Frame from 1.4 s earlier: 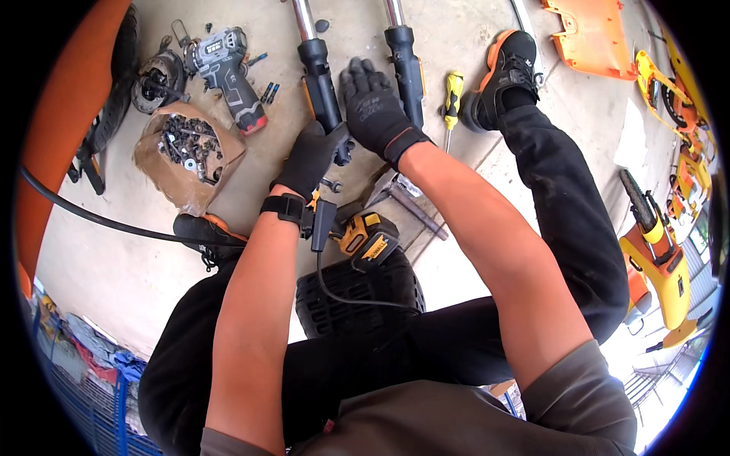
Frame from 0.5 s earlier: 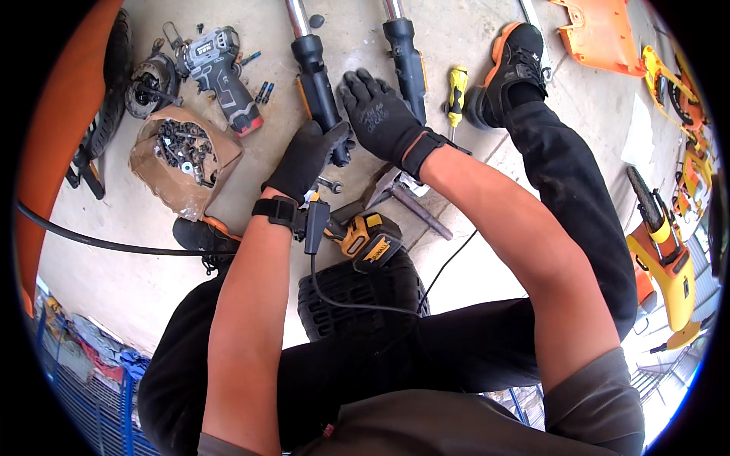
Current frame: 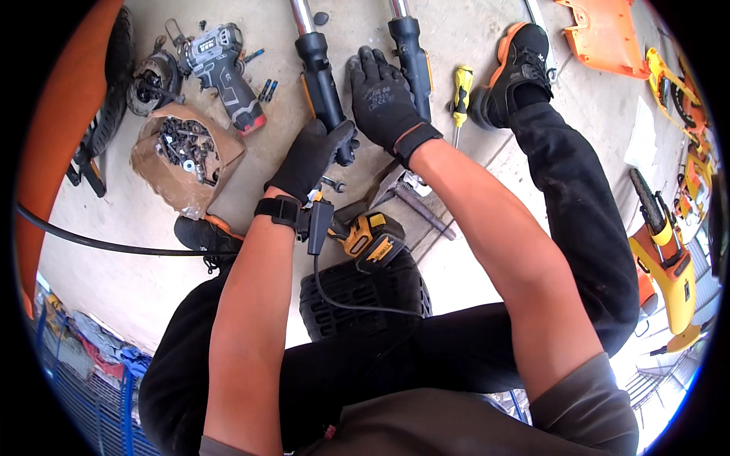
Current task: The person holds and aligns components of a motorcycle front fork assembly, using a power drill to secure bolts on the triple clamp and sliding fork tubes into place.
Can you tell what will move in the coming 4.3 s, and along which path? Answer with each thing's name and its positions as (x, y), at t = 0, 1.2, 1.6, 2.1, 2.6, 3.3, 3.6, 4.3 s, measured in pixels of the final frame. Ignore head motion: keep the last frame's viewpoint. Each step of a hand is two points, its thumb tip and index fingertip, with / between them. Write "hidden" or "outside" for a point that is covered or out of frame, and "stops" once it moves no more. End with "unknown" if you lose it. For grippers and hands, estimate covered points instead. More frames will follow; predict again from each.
right hand: (357, 96)/(356, 63) (367, 119)/(354, 91) (363, 102)/(355, 71) (356, 99)/(350, 67) (359, 114)/(346, 89) (365, 118)/(355, 88) (364, 131)/(360, 98) (398, 92)/(406, 82)

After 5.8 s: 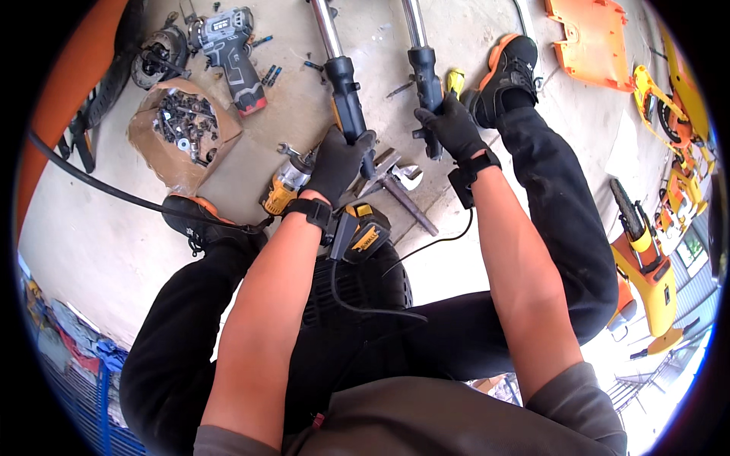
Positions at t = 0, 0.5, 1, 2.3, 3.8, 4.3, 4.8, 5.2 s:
black and chrome front fork assembly: (340, 71) (343, 73) (342, 73) (330, 70) (354, 171) (338, 121) (335, 95) (336, 96)
left hand: (370, 137)/(361, 138) (373, 138)/(359, 142) (365, 143)/(359, 141) (353, 141)/(343, 145) (300, 196)/(296, 182) (304, 343)/(273, 282) (339, 359)/(306, 297) (364, 345)/(334, 273)
right hand: (417, 111)/(428, 108) (383, 121)/(395, 105) (371, 118)/(384, 103) (408, 129)/(424, 125) (438, 124)/(444, 133) (413, 150)/(425, 138) (406, 151)/(419, 141) (402, 150)/(416, 142)

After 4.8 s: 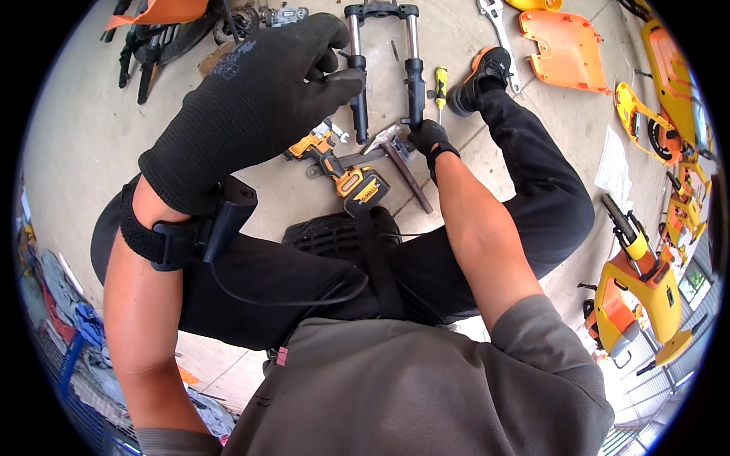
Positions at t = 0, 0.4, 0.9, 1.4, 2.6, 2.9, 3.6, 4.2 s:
left hand: (348, 81)/(342, 45) (363, 88)/(355, 52) (363, 84)/(353, 50) (363, 87)/(351, 52) (305, 25)/outside (311, 37)/(321, 1) (311, 52)/(329, 11) (353, 129)/(342, 125)
right hand: (406, 137)/(418, 132) (403, 134)/(415, 131) (406, 134)/(415, 133) (403, 133)/(419, 129) (354, 140)/(367, 146) (353, 144)/(363, 141) (353, 142)/(358, 142) (348, 138)/(353, 138)

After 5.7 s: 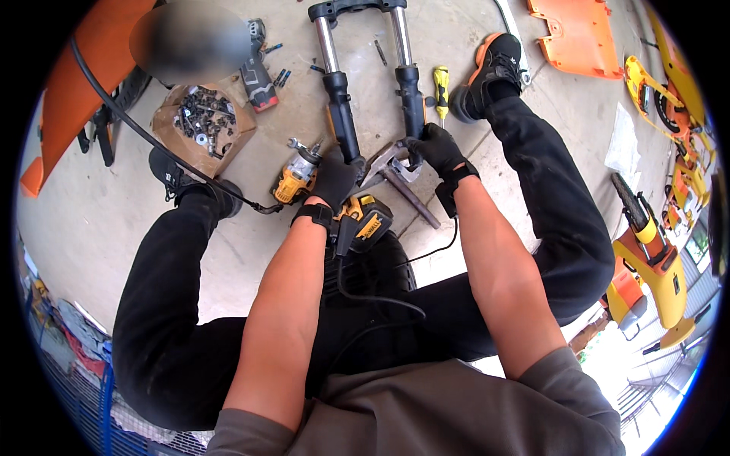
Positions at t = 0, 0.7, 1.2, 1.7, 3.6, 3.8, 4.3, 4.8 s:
left hand: (364, 161)/(353, 153) (362, 160)/(351, 152) (359, 162)/(350, 154) (358, 160)/(348, 153) (152, 278)/(140, 212) (197, 281)/(171, 212) (289, 252)/(265, 200) (338, 273)/(326, 219)
right hand: (407, 140)/(417, 138) (405, 142)/(420, 140) (404, 142)/(417, 140) (404, 150)/(414, 149) (461, 162)/(455, 136) (512, 133)/(500, 114) (426, 198)/(431, 177) (387, 234)/(387, 212)

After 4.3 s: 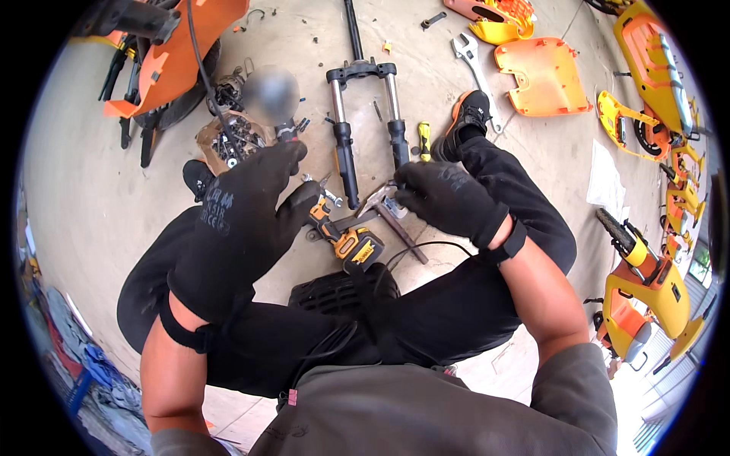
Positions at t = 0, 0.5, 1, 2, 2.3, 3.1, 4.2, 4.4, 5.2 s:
black and chrome front fork assembly: (342, 130) (342, 130) (342, 130) (327, 70) (336, 18) outside outside outside outside
left hand: (306, 190)/(301, 152) (334, 222)/(331, 182) (348, 201)/(335, 189) (342, 124)/(340, 137) (308, 9)/(327, 16) outside outside outside unknown
right hand: (401, 196)/(405, 184) (373, 227)/(374, 211) (396, 163)/(409, 161) (403, 147)/(416, 135) (461, 41)/(447, 71) (512, 35)/(473, 4) (519, 33)/(479, 7) (521, 33)/(482, 6) outside

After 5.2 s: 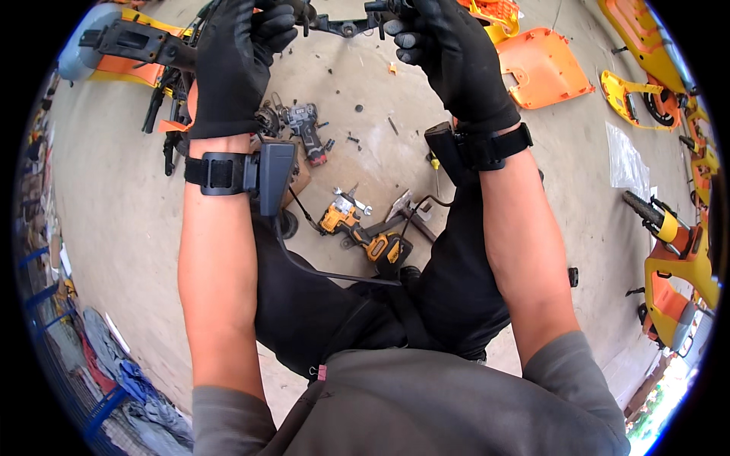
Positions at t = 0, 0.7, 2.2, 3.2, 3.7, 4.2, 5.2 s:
black and chrome front fork assembly: (310, 17) (297, 22) (290, 18) (291, 10) (295, 10) (291, 14) (287, 20)
left hand: outside (253, 27)/(271, 29) (236, 36)/(259, 33) (243, 19)/(263, 10) (252, 16)/(266, 5) (256, 37)/(266, 35) (252, 45)/(262, 41)
right hand: outside (423, 21)/(403, 15) (401, 27)/(383, 20) (422, 14)/(401, 0) (420, 15)/outside (410, 32)/(401, 23) (405, 47)/(395, 35)

